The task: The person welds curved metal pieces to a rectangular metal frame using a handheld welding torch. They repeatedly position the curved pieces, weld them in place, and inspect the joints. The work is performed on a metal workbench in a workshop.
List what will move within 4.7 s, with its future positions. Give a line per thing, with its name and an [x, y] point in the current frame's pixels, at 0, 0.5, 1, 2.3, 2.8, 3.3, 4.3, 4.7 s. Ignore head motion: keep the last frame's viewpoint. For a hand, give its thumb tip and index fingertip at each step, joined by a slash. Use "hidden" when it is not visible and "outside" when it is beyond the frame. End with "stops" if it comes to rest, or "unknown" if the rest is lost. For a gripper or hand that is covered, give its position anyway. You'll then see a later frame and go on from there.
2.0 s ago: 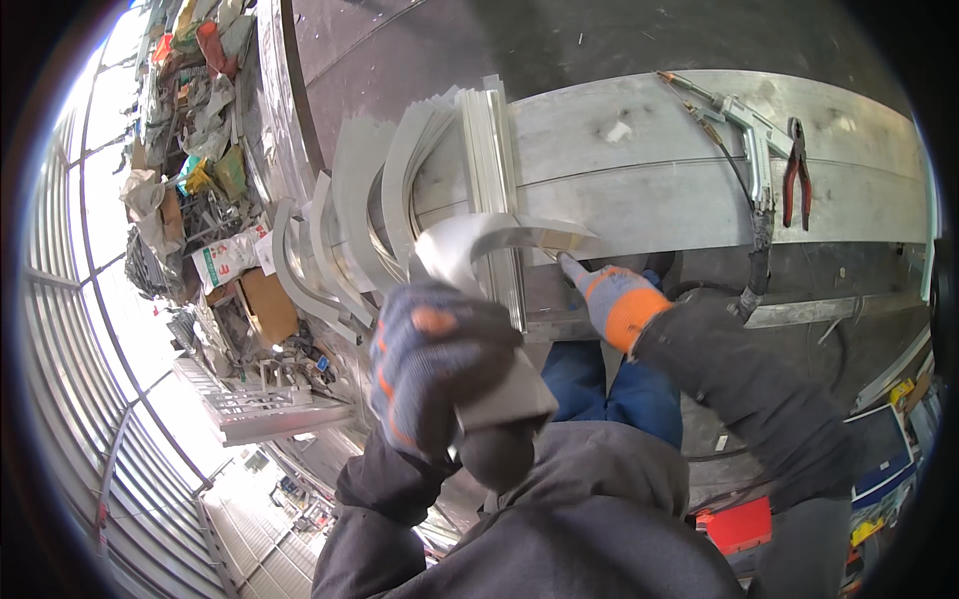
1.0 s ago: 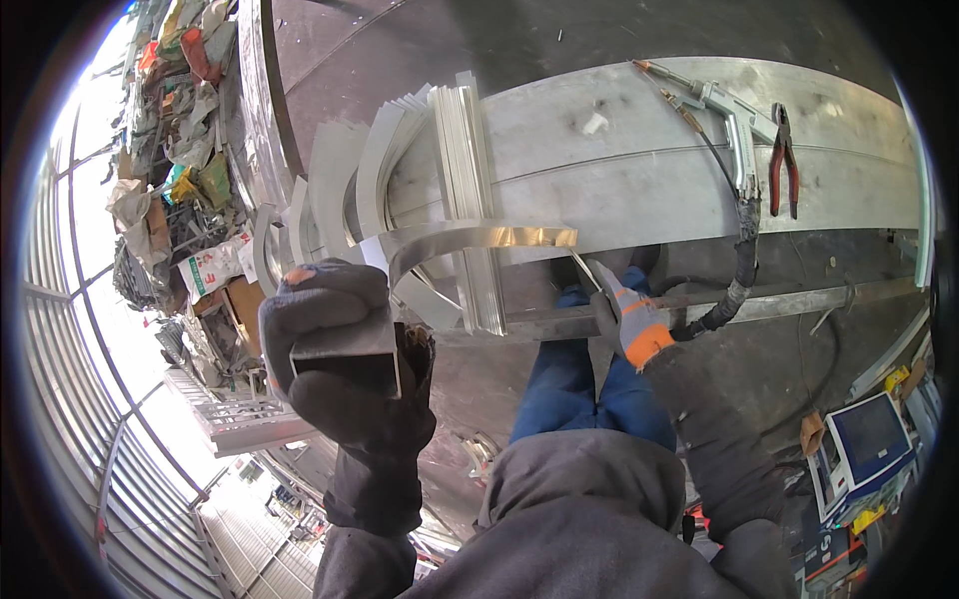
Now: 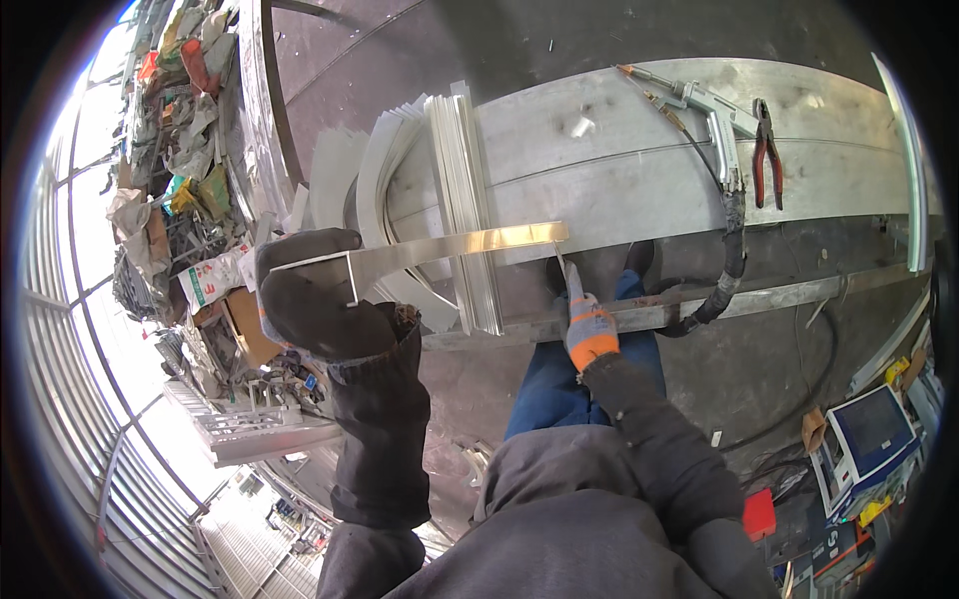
curved square metal tube: [442, 247] [394, 342] [255, 511] [299, 470] [306, 475] [301, 487] [225, 496] [306, 139]
yellow-handled screwdriver: [565, 274] [667, 321] [684, 567] outside outside outside [569, 592] [569, 585]
left hand: [314, 254]/[341, 248] [181, 300]/[226, 279] [65, 428]/[85, 446] [90, 244]/[120, 258] [96, 247]/[130, 269] [108, 244]/[143, 260] unknown
right hand: [575, 321]/[574, 269] [625, 365]/[644, 320] [635, 520]/[683, 501] outside/[631, 532] [576, 579]/[590, 563] outside/[574, 593] [568, 561]/[584, 530] [562, 545]/[587, 517]

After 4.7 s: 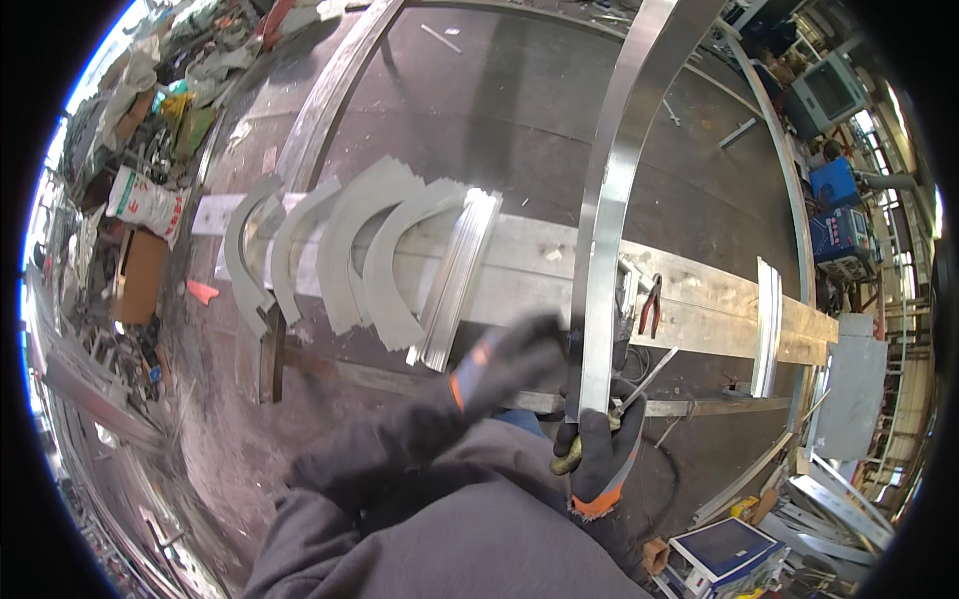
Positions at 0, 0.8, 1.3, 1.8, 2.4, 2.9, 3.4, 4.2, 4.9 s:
curved square metal tube: [610, 187] [538, 215] [517, 245] [514, 251] [522, 248] [535, 253] stops
yellow-handled screwdriver: [614, 415] [601, 391] [679, 308] stops
silver handheld welding torch: [628, 276] [628, 276] [628, 276] [628, 276] [614, 294] [579, 321] [558, 313] [558, 318] [571, 338]
left hand: [560, 342]/[570, 312] [520, 345]/[531, 341] [512, 328]/[522, 335] [516, 332]/[524, 336] [530, 341]/[536, 347] stops
right hand: [588, 416]/[602, 390] [588, 398]/[590, 390] [669, 320]/[683, 310] [617, 324]/[631, 321] [614, 347]/[593, 353] [598, 377]/[575, 394] [580, 365]/[561, 381] [578, 372]/[556, 403] [590, 397]/[571, 415]

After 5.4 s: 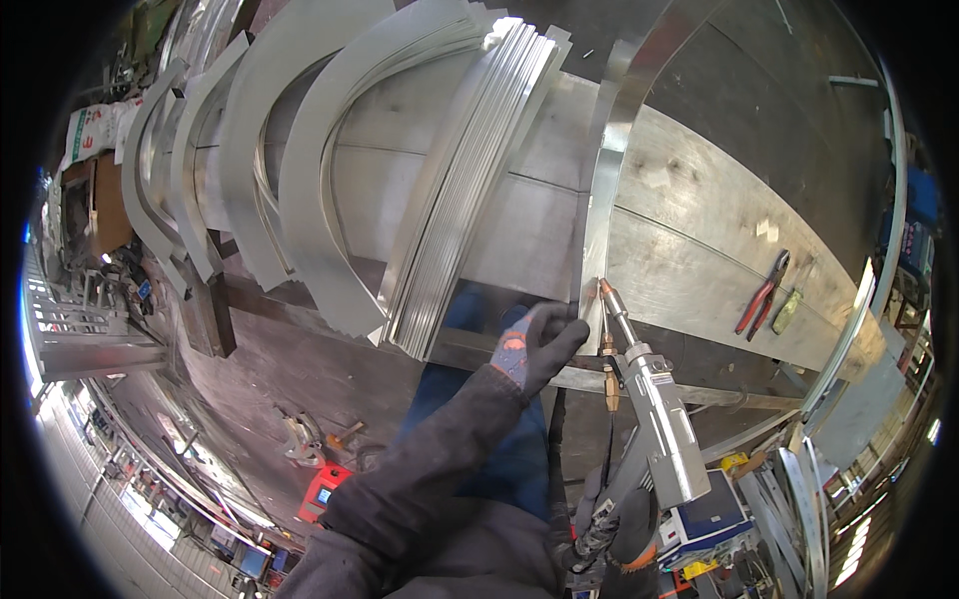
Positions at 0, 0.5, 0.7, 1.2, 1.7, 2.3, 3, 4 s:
curved square metal tube: [614, 135] [610, 158] [617, 149] [615, 140] [615, 138] [617, 140] [620, 141] [614, 125]
silver handheld welding torch: [659, 416] [652, 416] [664, 416] [696, 367] [692, 364] [689, 370] [681, 390] [676, 429]
left hand: [584, 321]/[571, 310] [672, 40]/[645, 35] [712, 34]/[679, 7] [710, 26]/outside [715, 25]/outside [734, 29]/outside [723, 34]/outside [690, 35]/[674, 1]
right hand: [642, 492]/[605, 479] [625, 488]/[587, 474] [641, 490]/[600, 463] [681, 448]/[618, 435] [674, 443]/[639, 401] [667, 448]/[646, 408] [649, 460]/[641, 422] [650, 491]/[627, 469]

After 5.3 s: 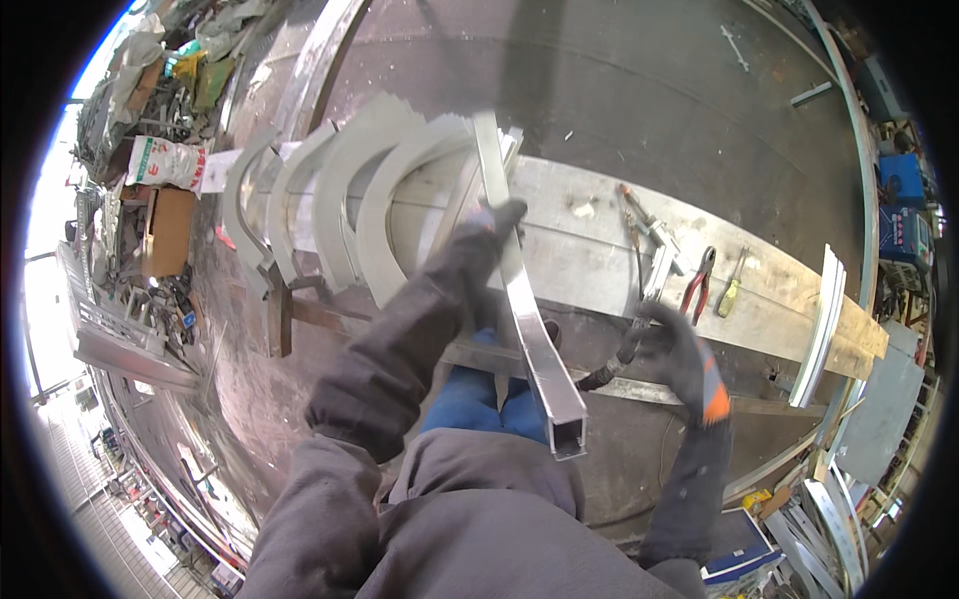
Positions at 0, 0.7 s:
curved square metal tube: [517, 285] [531, 311]
right hand: [652, 363]/[650, 307] [615, 469]/[623, 412]

